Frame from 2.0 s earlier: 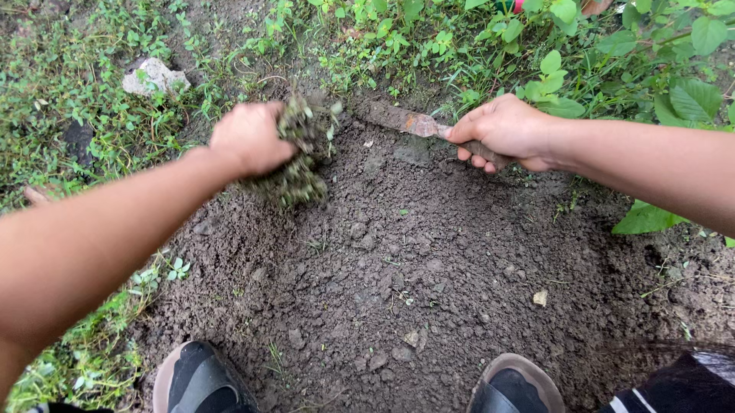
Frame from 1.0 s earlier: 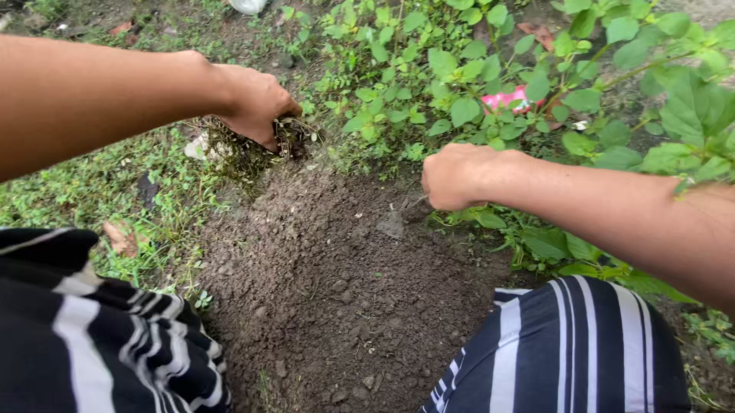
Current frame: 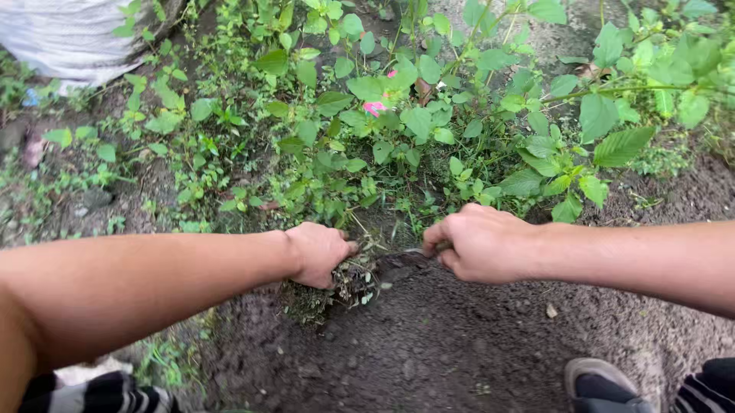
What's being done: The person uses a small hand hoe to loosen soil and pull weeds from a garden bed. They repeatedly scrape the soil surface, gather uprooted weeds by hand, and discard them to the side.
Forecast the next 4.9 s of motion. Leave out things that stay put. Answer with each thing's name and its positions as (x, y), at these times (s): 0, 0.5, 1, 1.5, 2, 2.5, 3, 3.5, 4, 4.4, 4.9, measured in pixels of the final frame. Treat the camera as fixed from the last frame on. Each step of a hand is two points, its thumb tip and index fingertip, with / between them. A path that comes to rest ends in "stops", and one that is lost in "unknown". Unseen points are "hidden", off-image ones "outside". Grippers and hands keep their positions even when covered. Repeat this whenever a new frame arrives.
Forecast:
small rusty hand hoe: (413, 256) (416, 280) (391, 294) (416, 331) outside outside outside (478, 381) (379, 349) (345, 336) (325, 321)
tangled clump of small weeds: (333, 285) (300, 294) (305, 297) (328, 276) (492, 344) outside hidden hidden hidden hidden hidden
left hand: (328, 282)/(346, 250) (331, 289)/(337, 258) (334, 292)/(338, 277) (365, 257)/(349, 251) (490, 269)/(493, 289) outside (610, 318)/(584, 328) (382, 235)/(376, 227) (306, 247)/(320, 216) (290, 246)/(292, 215) (296, 241)/(286, 199)
right hand: (450, 255)/(428, 253) (458, 283)/(446, 282) (431, 290)/(420, 300) (425, 360)/(429, 338) outside outside outside outside/(485, 387) (390, 370)/(387, 350) (355, 351)/(353, 339) (332, 335)/(334, 327)

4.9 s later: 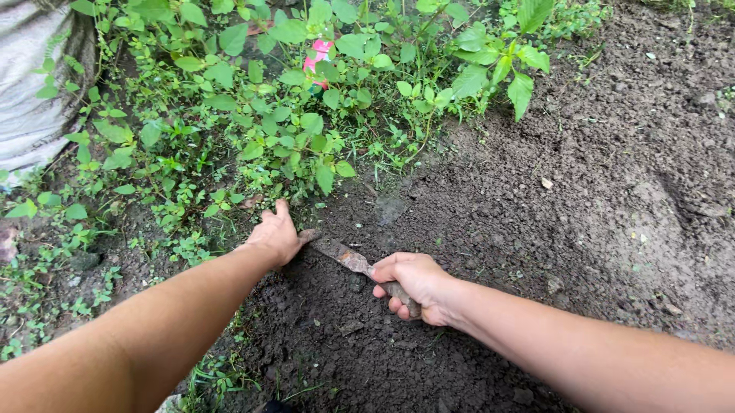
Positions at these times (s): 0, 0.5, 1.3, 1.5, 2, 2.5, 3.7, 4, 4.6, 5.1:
small rusty hand hoe: (363, 267) (353, 267) (347, 255) (342, 255) (344, 247) (352, 244) (328, 245) (378, 248) (369, 233) (377, 232)
bunch of long leafy weeds with roots: (299, 166) (299, 166) (299, 166) (299, 166) (283, 173) (275, 168) (261, 173) (298, 179) (302, 160) (307, 157)
left hand: (305, 232)/(279, 203) (285, 223)/(284, 210) (308, 223)/(263, 197) (307, 223)/(269, 197) (273, 207)/(270, 206) (247, 192)/(243, 197) (266, 207)/(251, 212) (326, 232)/(317, 202) (318, 192)/(316, 188) (316, 180)/(313, 186)
right hand: (375, 274)/(372, 270) (361, 286)/(365, 270) (358, 262)/(353, 265) (349, 263)/(353, 272) (347, 264)/(351, 247) (366, 251)/(363, 259) (336, 258)/(334, 251) (389, 257)/(389, 265) (373, 242)/(379, 255) (378, 244)/(383, 239)

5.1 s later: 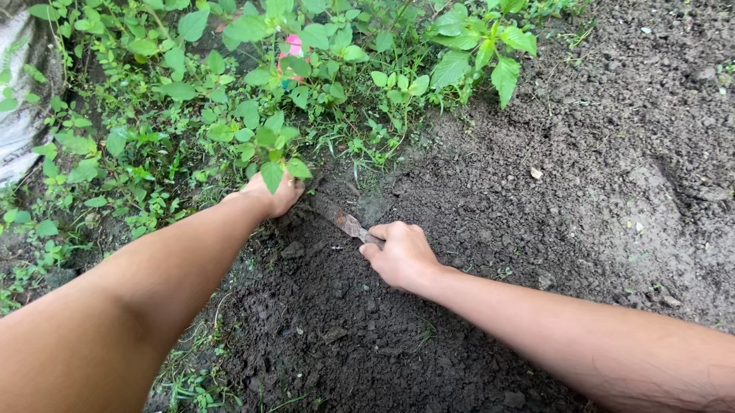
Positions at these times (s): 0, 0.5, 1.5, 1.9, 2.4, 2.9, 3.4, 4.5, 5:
small rusty hand hoe: (359, 233) (369, 227) (358, 225) (348, 231) (317, 227) (345, 217) (359, 259) (443, 194) (467, 184)
bunch of long leafy weeds with roots: (270, 163) (178, 168) (200, 198) (209, 179) (193, 205) (190, 213) (220, 251) (301, 184) (328, 151)
left hand: (297, 179)/(296, 185) (214, 196)/(195, 188) (243, 196)/(239, 193) (244, 202)/(249, 177) (256, 205)/(245, 207) (236, 184)/(230, 192) (297, 272)/(269, 232) (356, 199)/(357, 179) (379, 169)/(378, 148)
right hand: (361, 246)/(367, 239) (383, 230)/(387, 239) (375, 236)/(371, 230) (358, 232)/(362, 240) (323, 235)/(323, 242) (360, 227)/(361, 234) (370, 259)/(371, 267) (457, 196)/(467, 207) (480, 186)/(483, 195)

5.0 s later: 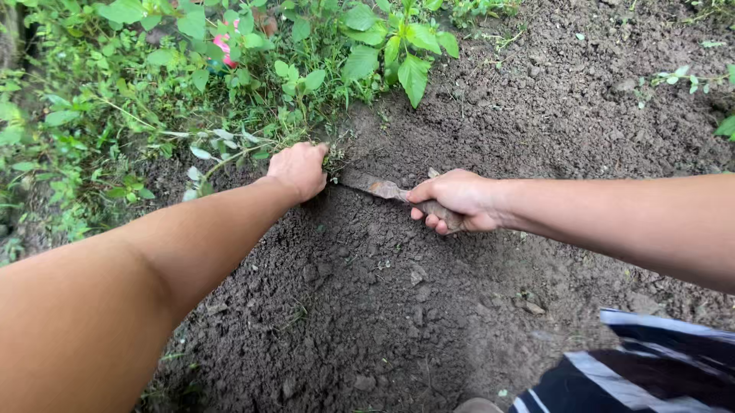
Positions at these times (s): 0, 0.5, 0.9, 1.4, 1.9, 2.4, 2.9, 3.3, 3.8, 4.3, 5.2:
small rusty hand hoe: (399, 194) (374, 212) (377, 202) (393, 202) (392, 199) (346, 205) (279, 234) (222, 245) (174, 237) (162, 212) (199, 226)
bunch of long leafy weeds with roots: (270, 155) (264, 164) (268, 176) (253, 178) (260, 174) (235, 176) (75, 162) (90, 171) (95, 182) (97, 164) (112, 154)
left hand: (320, 175)/(322, 155) (324, 166)/(321, 164) (318, 164)/(309, 166) (294, 171)/(286, 142) (310, 176)/(305, 164) (283, 185)/(278, 163) (98, 197)/(117, 176) (118, 203)/(149, 176) (137, 233)/(139, 187) (112, 201)/(133, 190) (146, 188)/(176, 170)
right hand: (411, 196)/(414, 205) (383, 219)/(384, 230) (381, 217)/(384, 227) (401, 206)/(404, 216) (409, 209)/(407, 215) (358, 220)/(358, 226) (296, 245)/(296, 253) (235, 253)/(234, 258) (180, 245)/(181, 254) (162, 222)/(171, 212) (207, 239)/(208, 247)

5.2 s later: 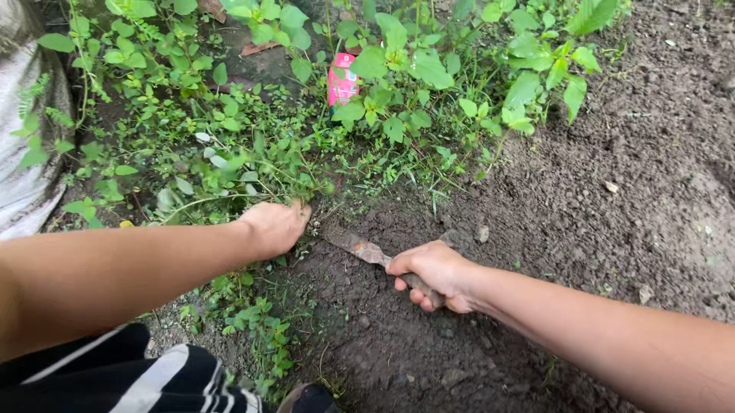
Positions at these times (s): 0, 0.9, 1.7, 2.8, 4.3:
small rusty hand hoe: (380, 257) (396, 259) (355, 245) (462, 229) (337, 211)
bunch of long leafy weeds with roots: (253, 195) (247, 186) (253, 188) (278, 131) (158, 235)
pink plastic bottle with green cap: (342, 83) (342, 83) (342, 83) (342, 83) (42, 220)
left hand: (290, 224)/(310, 202) (289, 222)/(286, 195) (292, 216)/(283, 205) (332, 79)/(324, 77) (108, 186)/(140, 186)
right hand: (393, 269)/(395, 278) (409, 264)/(412, 273) (365, 259)/(362, 266) (483, 243)/(473, 245) (352, 223)/(352, 232)

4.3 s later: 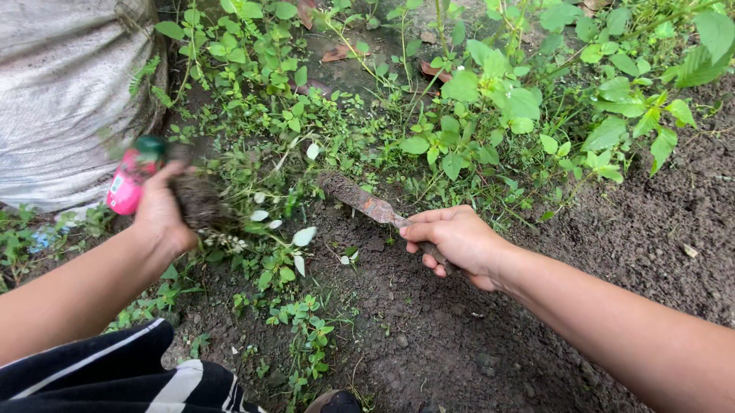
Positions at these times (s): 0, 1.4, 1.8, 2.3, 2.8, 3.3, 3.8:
small rusty hand hoe: (393, 218) (359, 240) (361, 232) (398, 240) (502, 271) (450, 267) (463, 246)
bunch of long leafy weeds with roots: (218, 209) (267, 173) (274, 169) (301, 201) (345, 203) (336, 186) (342, 181)
pink plastic bottle with green cap: (134, 176) (194, 159) stops
left hand: (188, 156)/(211, 161) (292, 194)/(304, 173) (299, 191)/(299, 185) (318, 212)/(313, 194) (370, 247)/(407, 228) (369, 211)/(379, 198) (365, 189)/(362, 178)
right hand: (405, 232)/(402, 240) (365, 247)/(364, 256) (364, 240)/(364, 249) (408, 256)/(406, 252) (518, 283)/(530, 303) (458, 274)/(456, 284) (473, 264)/(472, 262)

